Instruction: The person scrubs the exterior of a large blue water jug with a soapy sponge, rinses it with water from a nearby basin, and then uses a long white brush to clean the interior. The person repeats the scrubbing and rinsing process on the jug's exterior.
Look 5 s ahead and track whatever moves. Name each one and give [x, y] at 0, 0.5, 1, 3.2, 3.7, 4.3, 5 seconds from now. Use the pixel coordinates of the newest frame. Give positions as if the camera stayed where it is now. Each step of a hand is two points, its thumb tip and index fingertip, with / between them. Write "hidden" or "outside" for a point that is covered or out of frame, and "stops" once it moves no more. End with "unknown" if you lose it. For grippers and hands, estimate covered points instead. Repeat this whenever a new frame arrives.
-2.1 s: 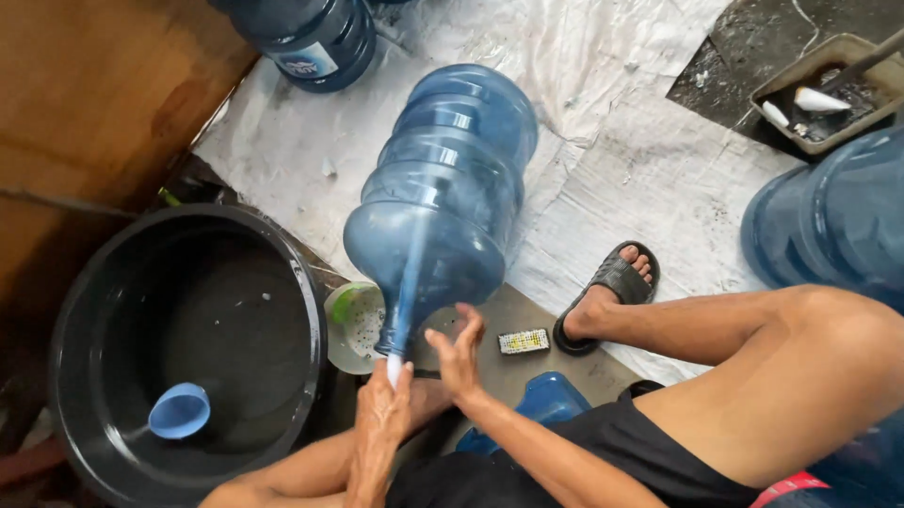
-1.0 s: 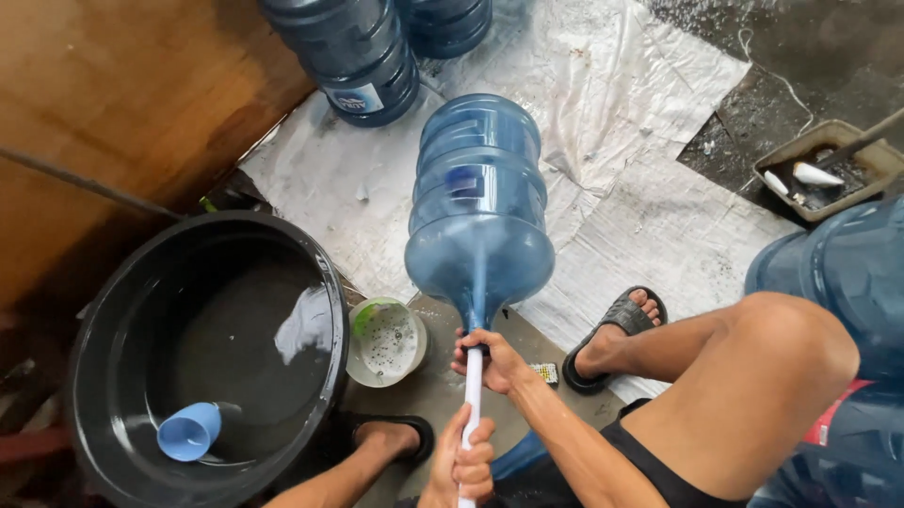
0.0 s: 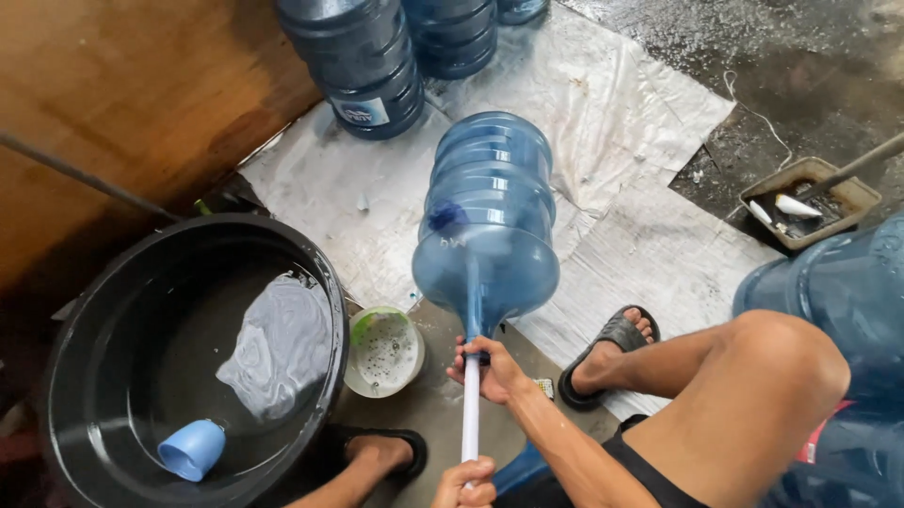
large blue water jug: [487, 222] [495, 216] [478, 226] [475, 195] [482, 207] [480, 207] [488, 215]
long white brush with blue head: [472, 378] [473, 369] [480, 359] [471, 378] [472, 385] [477, 389] [482, 389]
left hand: [488, 467]/[472, 476] [490, 466]/[481, 471] [490, 417]/[482, 423] [489, 488]/[479, 487] [485, 397]/[473, 407] [492, 407]/[479, 424] [500, 430]/[488, 440]
right hand: [465, 348]/[461, 341] [467, 346]/[462, 338] [470, 350]/[465, 347] [464, 302]/[458, 298] [470, 327]/[466, 320] [468, 322]/[470, 323] [477, 327]/[478, 327]

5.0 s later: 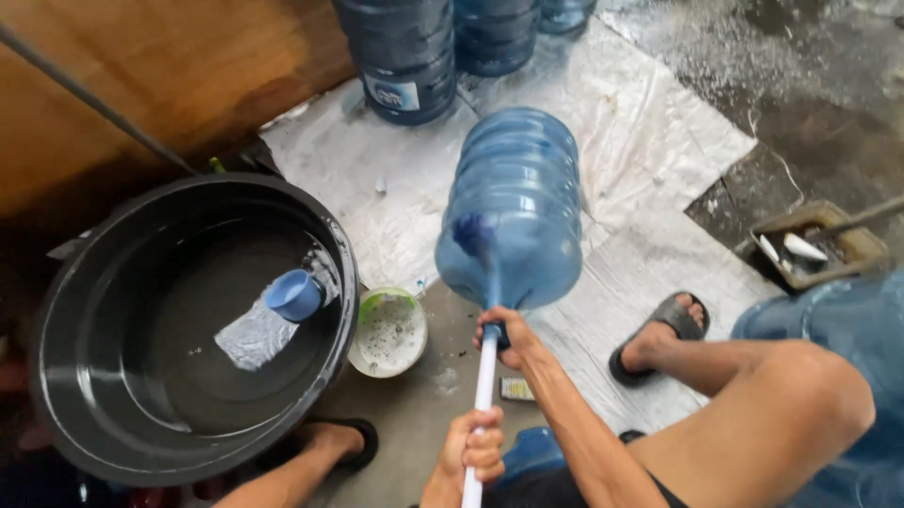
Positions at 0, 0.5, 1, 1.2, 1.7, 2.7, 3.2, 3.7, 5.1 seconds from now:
long white brush with blue head: [484, 381] [484, 367] [473, 398] [476, 395] [478, 392] [476, 402] [475, 379] [483, 381] [471, 388]
left hand: [499, 423]/[486, 431] [488, 423]/[481, 423] [485, 453]/[469, 446] [494, 462]/[477, 460] [473, 447]/[467, 441] [481, 445]/[471, 448] [485, 448]/[480, 443] [491, 437]/[483, 431] [486, 446]/[478, 438]
right hand: [484, 321]/[485, 321] [496, 323]/[477, 313] [488, 316]/[471, 306] [486, 320]/[470, 310] [487, 320]/[474, 317] [471, 322]/[472, 321] [498, 314]/[476, 298] [509, 319]/[486, 308] [490, 312]/[473, 302]

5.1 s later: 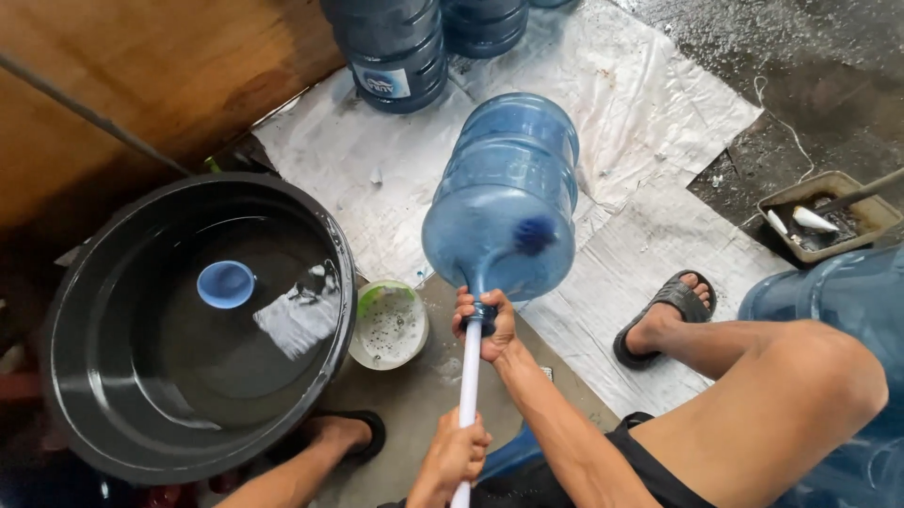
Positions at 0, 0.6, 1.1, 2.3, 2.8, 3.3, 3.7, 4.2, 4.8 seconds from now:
large blue water jug: [503, 199] [510, 215] [516, 222] [511, 219] [506, 223] [508, 218] [508, 224] stops
long white brush with blue head: [469, 378] [479, 372] [490, 357] [480, 359] [494, 348] [494, 345] [482, 342] [471, 353] [481, 331]
left hand: [485, 436]/[478, 428] [496, 413]/[483, 409] [497, 413]/[495, 407] [495, 407]/[486, 410] [506, 397]/[496, 382] [496, 409]/[498, 387] [496, 400]/[490, 389] [471, 444]/[453, 436] [478, 377]/[489, 399]
right hand: [485, 301]/[468, 291] [472, 326]/[472, 322] [484, 340]/[477, 333] [482, 335]/[474, 331] [483, 333]/[475, 330] [478, 332]/[473, 331] [474, 336]/[470, 334] [473, 343]/[467, 340] [467, 348]/[462, 344]

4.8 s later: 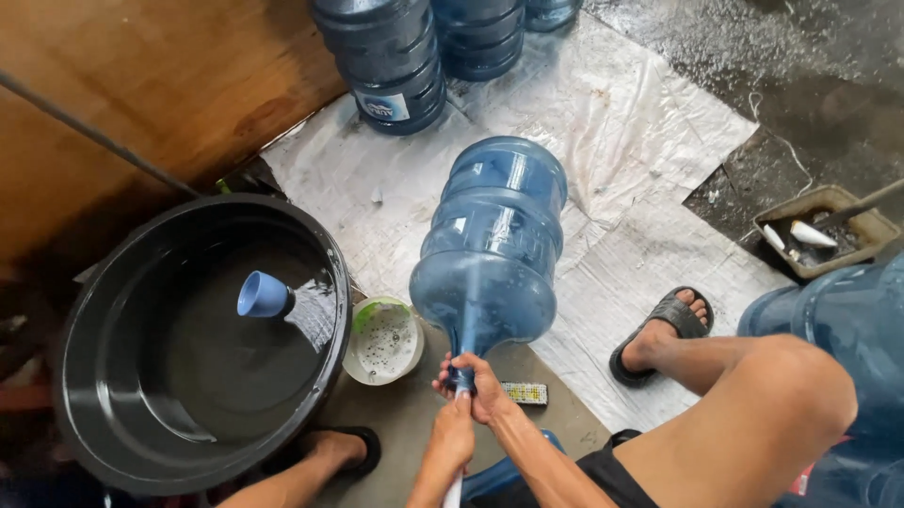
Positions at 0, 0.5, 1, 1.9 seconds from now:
large blue water jug: [490, 247] [495, 241] [475, 243] [495, 214]
long white brush with blue head: [468, 346] [475, 354] [314, 379] [287, 265]
left hand: [463, 391]/[476, 413] [456, 411]/[467, 455] [325, 502]/outside [107, 441]/[79, 424]
right hand: [454, 362]/[449, 359] [461, 350]/[455, 348] [422, 261]/[406, 274] [463, 182]/[476, 163]

